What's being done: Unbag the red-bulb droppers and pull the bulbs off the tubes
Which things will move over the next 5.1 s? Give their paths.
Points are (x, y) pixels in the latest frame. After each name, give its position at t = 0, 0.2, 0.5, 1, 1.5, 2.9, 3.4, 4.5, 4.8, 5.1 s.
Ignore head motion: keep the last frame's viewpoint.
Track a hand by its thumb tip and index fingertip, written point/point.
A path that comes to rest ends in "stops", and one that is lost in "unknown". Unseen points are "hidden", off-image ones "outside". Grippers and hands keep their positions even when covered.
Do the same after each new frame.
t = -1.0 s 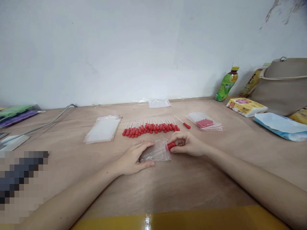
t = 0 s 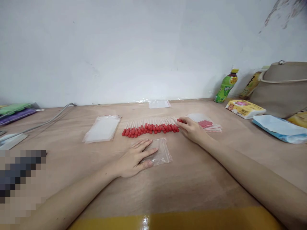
clear zip bag: hidden hidden hidden (156, 152) (156, 153) (117, 123) (101, 130) stops
clear zip bag: (204, 122) (204, 122) (204, 122) (204, 122) (204, 122) (203, 122) (201, 118) (151, 154) (151, 156) (151, 157)
bunch of red-bulb droppers: (204, 123) (204, 123) (204, 123) (204, 123) (204, 123) (202, 124) (202, 118) (152, 155) (153, 157) (153, 157)
right hand: (180, 127)/(175, 125) (180, 127)/(175, 124) (183, 124)/(179, 120) (183, 124)/(181, 122) (165, 160)/(158, 154) (207, 126)/(204, 121) (206, 121)/(202, 116) (166, 151)/(167, 155) stops

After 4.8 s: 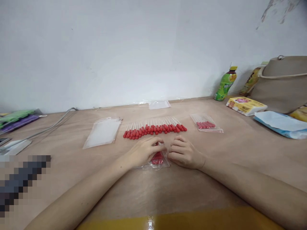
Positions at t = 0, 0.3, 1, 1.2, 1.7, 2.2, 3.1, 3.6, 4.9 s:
clear zip bag: (153, 157) (153, 158) (152, 159) (152, 159) (152, 162) (151, 163) (151, 164) (149, 156) (156, 155)
bunch of red-bulb droppers: (154, 158) (155, 159) (155, 160) (155, 160) (154, 162) (153, 164) (153, 165) (153, 155) (158, 156)
left hand: (159, 149)/(167, 150) (159, 149)/(164, 151) (160, 151)/(166, 152) (160, 151)/(165, 151) (160, 152)/(163, 153) (160, 153)/(163, 153) (161, 155)/(159, 157) (152, 145)/(156, 146) (152, 162)/(157, 147)
right hand: (170, 154)/(170, 158) (168, 154)/(170, 157) (168, 156)/(168, 159) (167, 158)/(166, 159) (170, 158)/(171, 160) (170, 159)/(169, 160) (169, 158)/(169, 160) (169, 157)/(168, 158) (161, 152)/(158, 150)

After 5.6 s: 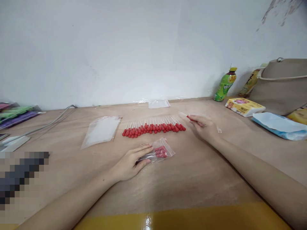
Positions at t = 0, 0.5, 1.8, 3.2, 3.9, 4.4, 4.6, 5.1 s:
red-bulb dropper: (188, 117) (183, 125) (184, 125) (184, 125) (184, 125) hidden hidden hidden
bunch of red-bulb droppers: (156, 154) (156, 154) (157, 154) (167, 152) (190, 116) (186, 120) (185, 121) (184, 124)
right hand: (192, 121)/(188, 117) (185, 129)/(180, 125) (167, 153)/(165, 152) (174, 157)/(167, 154) (194, 116)/(191, 114) (188, 123)/(184, 120) (186, 122)/(184, 119) (180, 126)/(181, 122)

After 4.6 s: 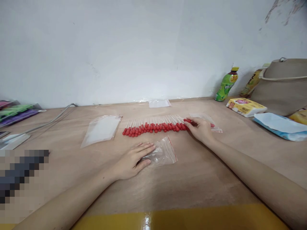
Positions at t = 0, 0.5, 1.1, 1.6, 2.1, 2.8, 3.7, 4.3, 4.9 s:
clear zip bag: (159, 153) (159, 153) (160, 153) (160, 153) (157, 154) (156, 155) (104, 127) (100, 130) (100, 130)
clear zip bag: (206, 123) (206, 123) (206, 123) (206, 123) (206, 123) (206, 123) (177, 133) (145, 156) (145, 156)
right hand: (186, 122)/(185, 119) (181, 126)/(182, 121) (181, 127)/(184, 120) (182, 127)/(184, 120) (167, 167)/(155, 152) (204, 121)/(214, 118) (186, 131)/(185, 128) (168, 150)/(166, 145) (164, 155)/(161, 156)

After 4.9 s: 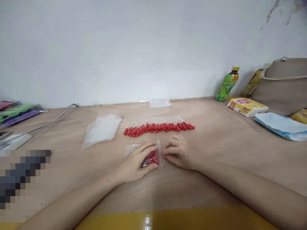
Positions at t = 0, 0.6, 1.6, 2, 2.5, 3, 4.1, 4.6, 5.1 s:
clear zip bag: (146, 156) (146, 159) (150, 157) (152, 155) (153, 156) (155, 153) (157, 154) (157, 154) hidden
small bunch of red-bulb droppers: hidden hidden hidden hidden (157, 155) (161, 152) (170, 149) (190, 112) (174, 122)
left hand: (155, 165)/(160, 148) (155, 160)/(160, 160) (149, 161)/(152, 148) (152, 165)/(153, 145) (153, 166)/(154, 145) (153, 164)/(157, 145) stops
right hand: (165, 155)/(162, 156) (165, 157)/(163, 162) (164, 155)/(158, 152) (164, 152)/(163, 152) (165, 163)/(162, 153) (167, 152)/(164, 150) (175, 152)/(176, 147) (194, 114)/(196, 112) (175, 123)/(173, 124)

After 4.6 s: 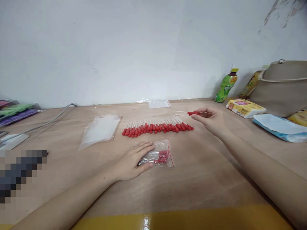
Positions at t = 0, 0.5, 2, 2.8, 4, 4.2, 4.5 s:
small bunch of red-bulb droppers: (189, 113) (173, 122) hidden hidden hidden hidden hidden
small bunch of red-bulb droppers: (158, 153) hidden (166, 148) (176, 144) (159, 126) stops
right hand: (193, 115)/(195, 113) (174, 124)/(172, 124) (177, 151)/(171, 146) (182, 147)/(180, 141) (165, 131)/(159, 129) (173, 141)/(172, 142) (167, 159)/(163, 155)

